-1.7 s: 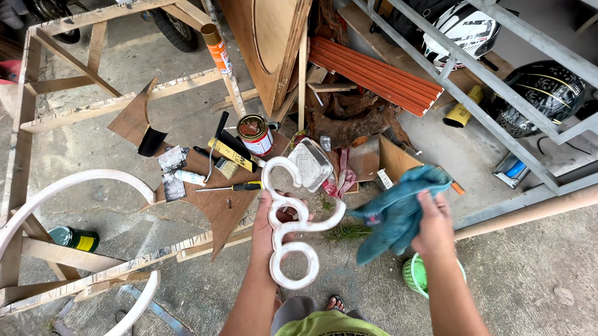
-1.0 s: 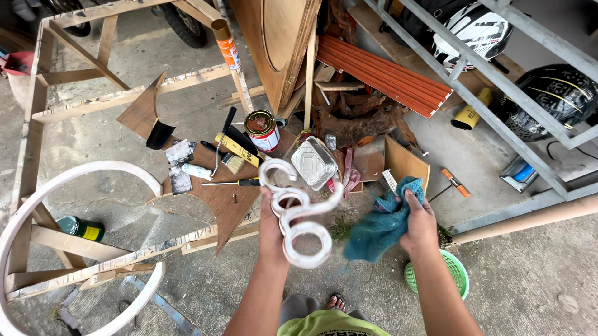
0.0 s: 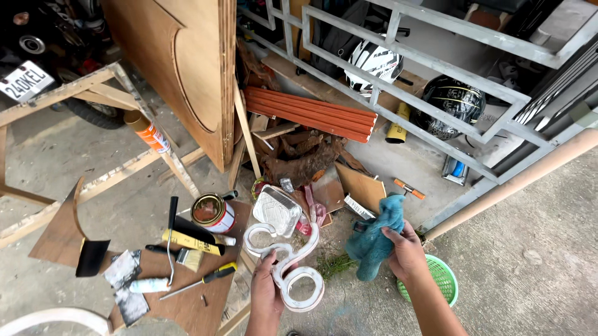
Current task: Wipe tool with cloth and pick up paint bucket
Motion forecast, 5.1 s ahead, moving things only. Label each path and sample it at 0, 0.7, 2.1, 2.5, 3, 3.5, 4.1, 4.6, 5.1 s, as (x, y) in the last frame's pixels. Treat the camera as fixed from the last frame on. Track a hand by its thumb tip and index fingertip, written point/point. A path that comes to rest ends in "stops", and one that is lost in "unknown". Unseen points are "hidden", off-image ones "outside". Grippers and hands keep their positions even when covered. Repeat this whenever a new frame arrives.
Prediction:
white cutout letters "cdo": (285, 260) (301, 189) (224, 286) outside (242, 286) (234, 272) (205, 292) (215, 283) (208, 312)
teal cloth: (376, 238) (359, 163) (349, 172) stops
left hand: (273, 253)/(276, 248) (295, 191)/(289, 182) (193, 303)/(197, 310) outside outside (225, 291)/(231, 287) (191, 311)/(189, 307) (167, 318)/(198, 312) outside
right hand: (379, 230)/(384, 220) (374, 155)/(370, 153) (235, 253)/(229, 257) outside/(205, 335) (255, 256)/(250, 250) (242, 233)/(240, 234) (229, 258)/(223, 255) (222, 261)/(219, 262) (222, 278)/(220, 277)

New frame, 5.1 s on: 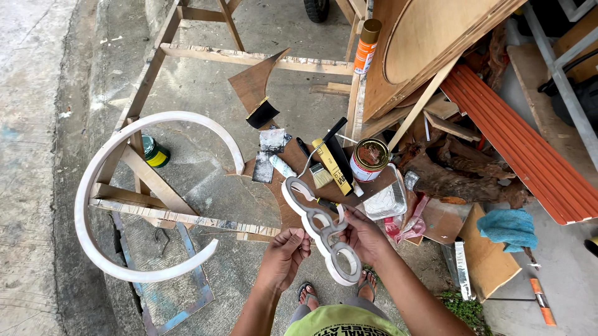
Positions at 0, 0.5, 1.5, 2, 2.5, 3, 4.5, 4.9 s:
white cutout letters "cdo": (322, 229) (309, 232) (291, 231) (298, 241) (300, 235) (298, 232) (271, 232) (271, 232)
left hand: (303, 232)/(306, 237) (293, 237)/(295, 243) (285, 250)/(288, 245) (283, 257)/(292, 260) (289, 251)/(294, 251) (291, 260)/(294, 263) (144, 269)/(152, 268) (88, 267)/(99, 265)
right hand: (344, 214)/(341, 210) (332, 217)/(328, 209) (312, 252)/(306, 226) (322, 254)/(312, 229) (326, 249)/(319, 225) (318, 250)/(316, 229) (195, 255)/(191, 253) (116, 258)/(115, 257)

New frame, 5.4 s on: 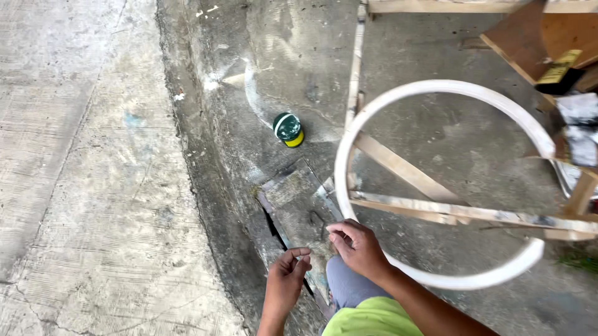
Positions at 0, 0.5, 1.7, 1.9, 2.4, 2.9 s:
green and yellow paint bucket: (289, 130) (289, 130) (288, 133) (281, 134) (289, 172) (355, 265)
left hand: (307, 258)/(312, 253) (257, 174)/(261, 174) (257, 168)/(258, 171) (250, 140)/(251, 145) (270, 123)/(274, 129) (347, 259)/(351, 259)
right hand: (332, 236)/(327, 232) (269, 157)/(268, 157) (278, 126)/(282, 129) (272, 123)/(279, 127) (282, 164)/(282, 169) (343, 268)/(346, 272)

